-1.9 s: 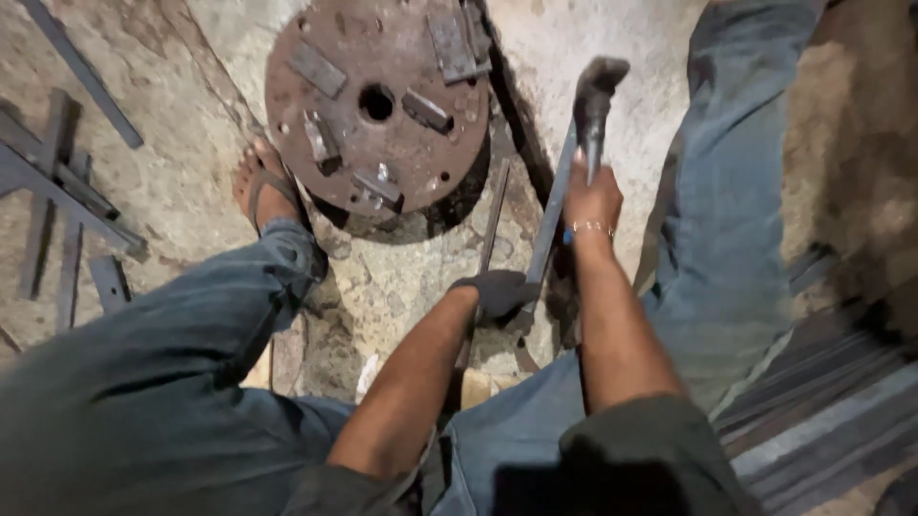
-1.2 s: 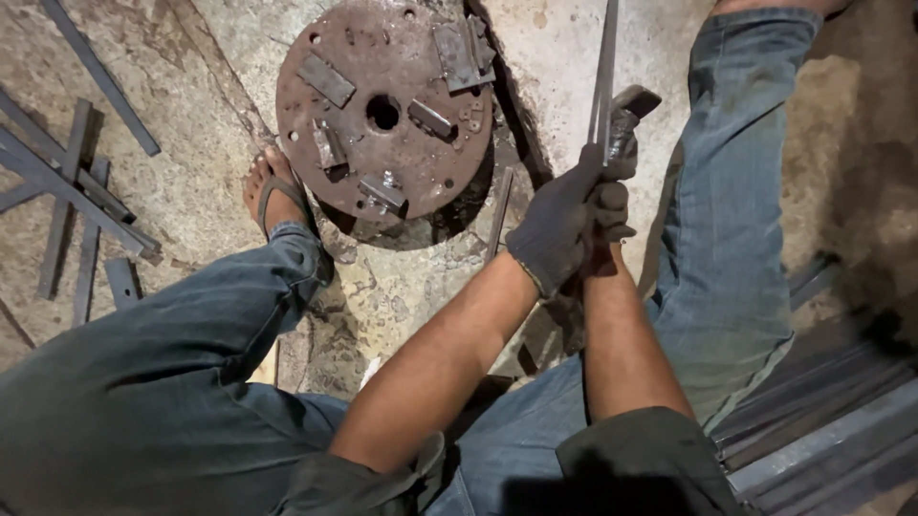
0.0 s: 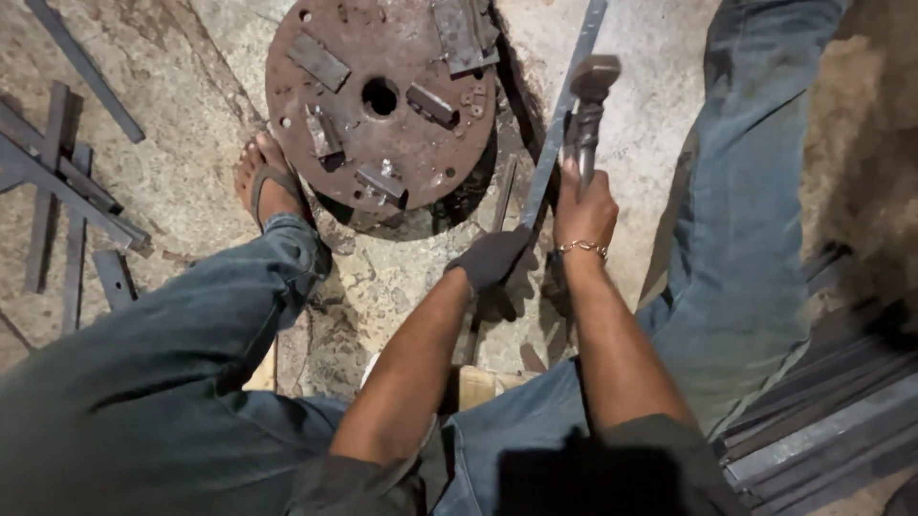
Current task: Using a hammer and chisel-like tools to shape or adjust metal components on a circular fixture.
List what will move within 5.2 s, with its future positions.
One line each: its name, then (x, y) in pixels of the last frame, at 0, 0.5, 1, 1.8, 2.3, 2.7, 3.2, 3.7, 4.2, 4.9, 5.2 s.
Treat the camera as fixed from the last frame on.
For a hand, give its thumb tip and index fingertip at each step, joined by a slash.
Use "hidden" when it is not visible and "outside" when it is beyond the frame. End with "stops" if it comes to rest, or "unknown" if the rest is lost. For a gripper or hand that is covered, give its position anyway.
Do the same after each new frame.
metal-handled hammer: (587, 151) (597, 139) (619, 133) (615, 133) (619, 146) (633, 134) (632, 139) (635, 150) (631, 162) (638, 161) (640, 157)
flat grey steel bar: (561, 118) (552, 186) (552, 151) (561, 183) (563, 181) (568, 172) (574, 185) (578, 154) (622, 68) (629, 86) (597, 101)
left hand: (529, 226)/(531, 261) (531, 297)/(530, 326) (500, 230)/(534, 256) (531, 287)/(521, 306) (534, 284)/(525, 305) (528, 248)/(527, 285) (549, 269)/(530, 307) (548, 257)/(532, 282) (599, 134)/(636, 162) (614, 148)/(638, 183) (557, 218)/(544, 218)
right hand: (570, 164)/(584, 181) (582, 147)/(594, 169) (601, 138)/(600, 170) (590, 143)/(601, 162) (603, 147)/(611, 166) (617, 137)/(621, 148) (611, 146)/(622, 168) (615, 154)/(622, 178) (618, 161)/(613, 183) (621, 164)/(608, 187) (625, 157)/(611, 175)

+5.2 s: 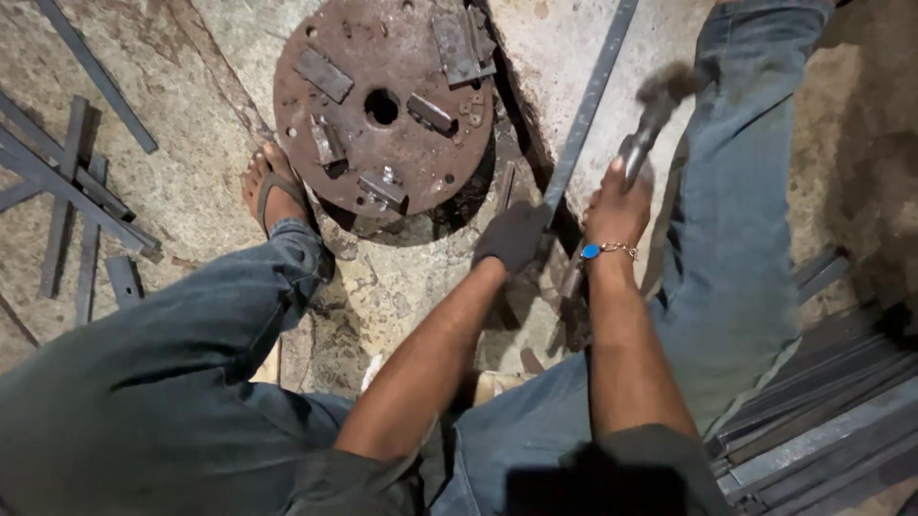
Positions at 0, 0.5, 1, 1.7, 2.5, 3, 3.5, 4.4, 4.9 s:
metal-handled hammer: (634, 158) (618, 145) (609, 154) (623, 134) (610, 143) (608, 149) (605, 149) (621, 156) (621, 167)
flat grey steel bar: (590, 103) (575, 154) (558, 199) (584, 98) (569, 176) (560, 213) (569, 162) (606, 66) (585, 87)
left hand: (552, 221)/(540, 221) (536, 273)/(523, 280) (531, 312)/(510, 325) (532, 202)/(524, 198) (527, 290)/(512, 294) (522, 325)/(506, 329) (538, 281)/(528, 282) (592, 138)/(615, 156) (556, 170)/(555, 187)
right hand: (619, 158)/(606, 176) (596, 152)/(606, 148) (592, 156)/(599, 168) (604, 146)/(598, 175) (587, 154)/(592, 171) (590, 149)/(594, 168) (591, 155)/(596, 181) (604, 172)/(585, 188) (612, 162)/(593, 193)

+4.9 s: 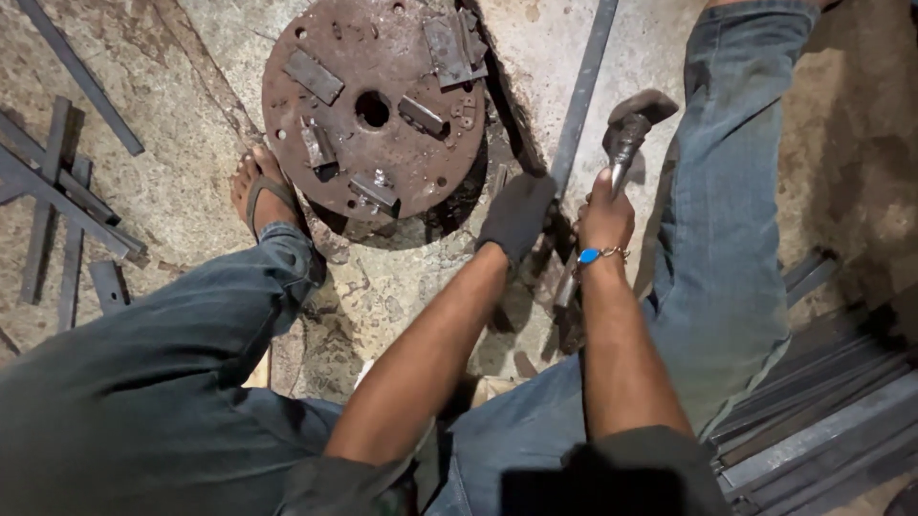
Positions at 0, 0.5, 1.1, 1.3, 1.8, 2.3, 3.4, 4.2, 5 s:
metal-handled hammer: (617, 175) (578, 187) (577, 178) (589, 170) (588, 175) (596, 164) (595, 172) (601, 177) (607, 185)
flat grey steel bar: (581, 97) (574, 96) (567, 123) (569, 153) (568, 141) (568, 113) (564, 180) (555, 130) (610, 163)
left hand: (553, 178)/(552, 194) (545, 189)/(535, 195) (542, 239)/(528, 245) (537, 272)/(527, 276) (542, 255)/(535, 262) (536, 189)/(521, 189) (543, 290)/(517, 301) (530, 252)/(514, 267) (527, 224)/(516, 228)
right hand: (608, 170)/(590, 200) (567, 192)/(575, 210) (566, 185)/(574, 204) (569, 177)/(578, 200) (572, 171)/(572, 194) (581, 180)/(583, 201) (577, 178)/(583, 198) (584, 186)/(605, 196) (607, 157)/(620, 162)

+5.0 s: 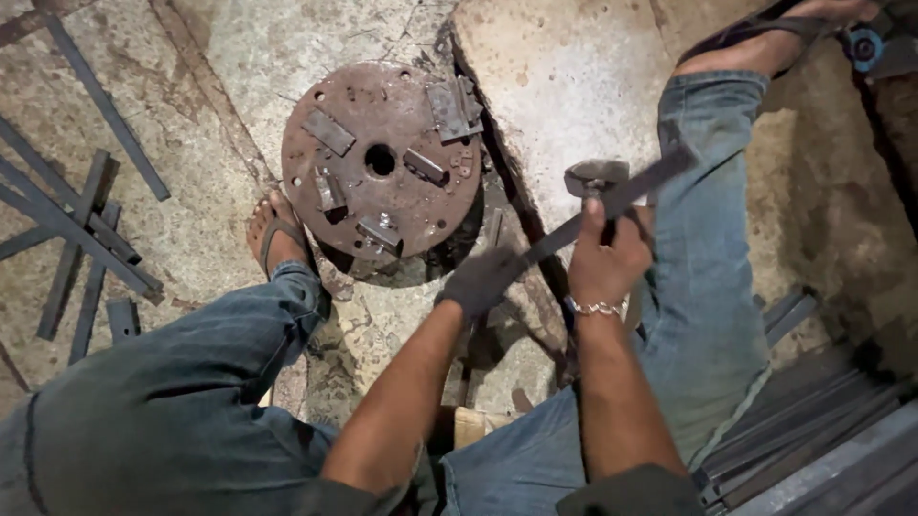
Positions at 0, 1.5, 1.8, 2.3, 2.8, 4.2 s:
metal-handled hammer: (597, 229) (606, 177) (598, 176) (594, 201) (580, 215) (590, 219)
flat grey steel bar: (600, 209) (548, 187) (545, 201) (572, 162) (565, 172) (557, 168)
left hand: (524, 264)/(514, 268) (512, 265)/(520, 297) (509, 281)/(516, 314) (537, 260)/(536, 256) (532, 253)/(529, 265) (516, 248)/(506, 262)
right hand: (596, 204)/(608, 209) (585, 188)/(598, 200) (578, 189)/(593, 200) (576, 217)/(588, 226) (566, 226)/(580, 236) (577, 215)/(583, 236)

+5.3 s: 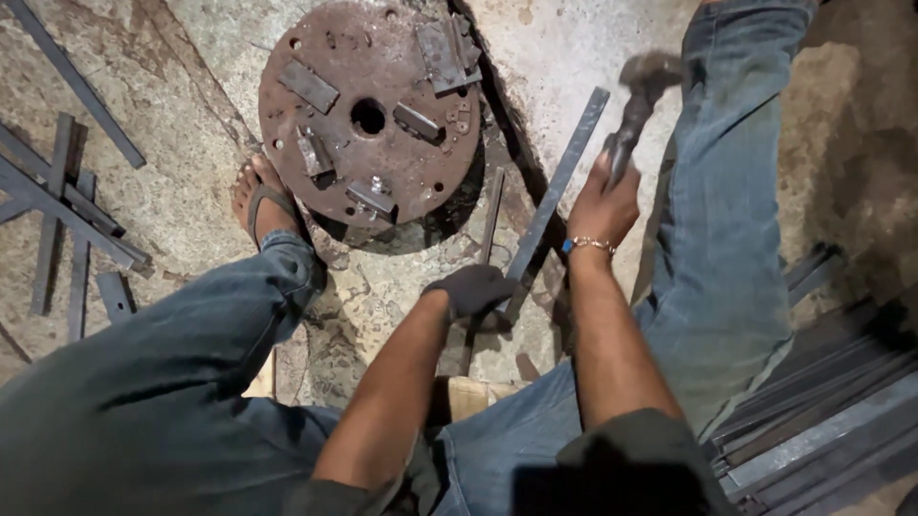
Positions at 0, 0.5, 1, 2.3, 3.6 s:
flat grey steel bar: (555, 189) (546, 206) (572, 192) (561, 189) (572, 122)
left hand: (520, 293)/(497, 300) (506, 261)/(524, 285) (518, 325)/(537, 287) (530, 285)/(530, 308) (554, 205)/(564, 221)
right hand: (602, 153)/(612, 165) (592, 164)/(601, 179) (608, 158)/(637, 151) (593, 152)/(604, 169) (567, 174)/(575, 165)

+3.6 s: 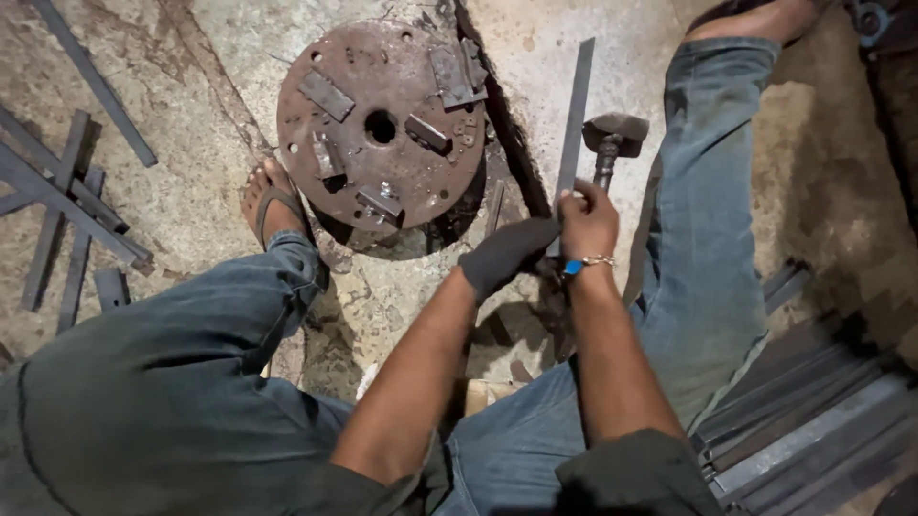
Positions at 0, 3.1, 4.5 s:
flat grey steel bar: (571, 146) hidden (563, 171)
left hand: (553, 222)/(561, 238) (312, 227)/(277, 220) (534, 209)/(549, 234)

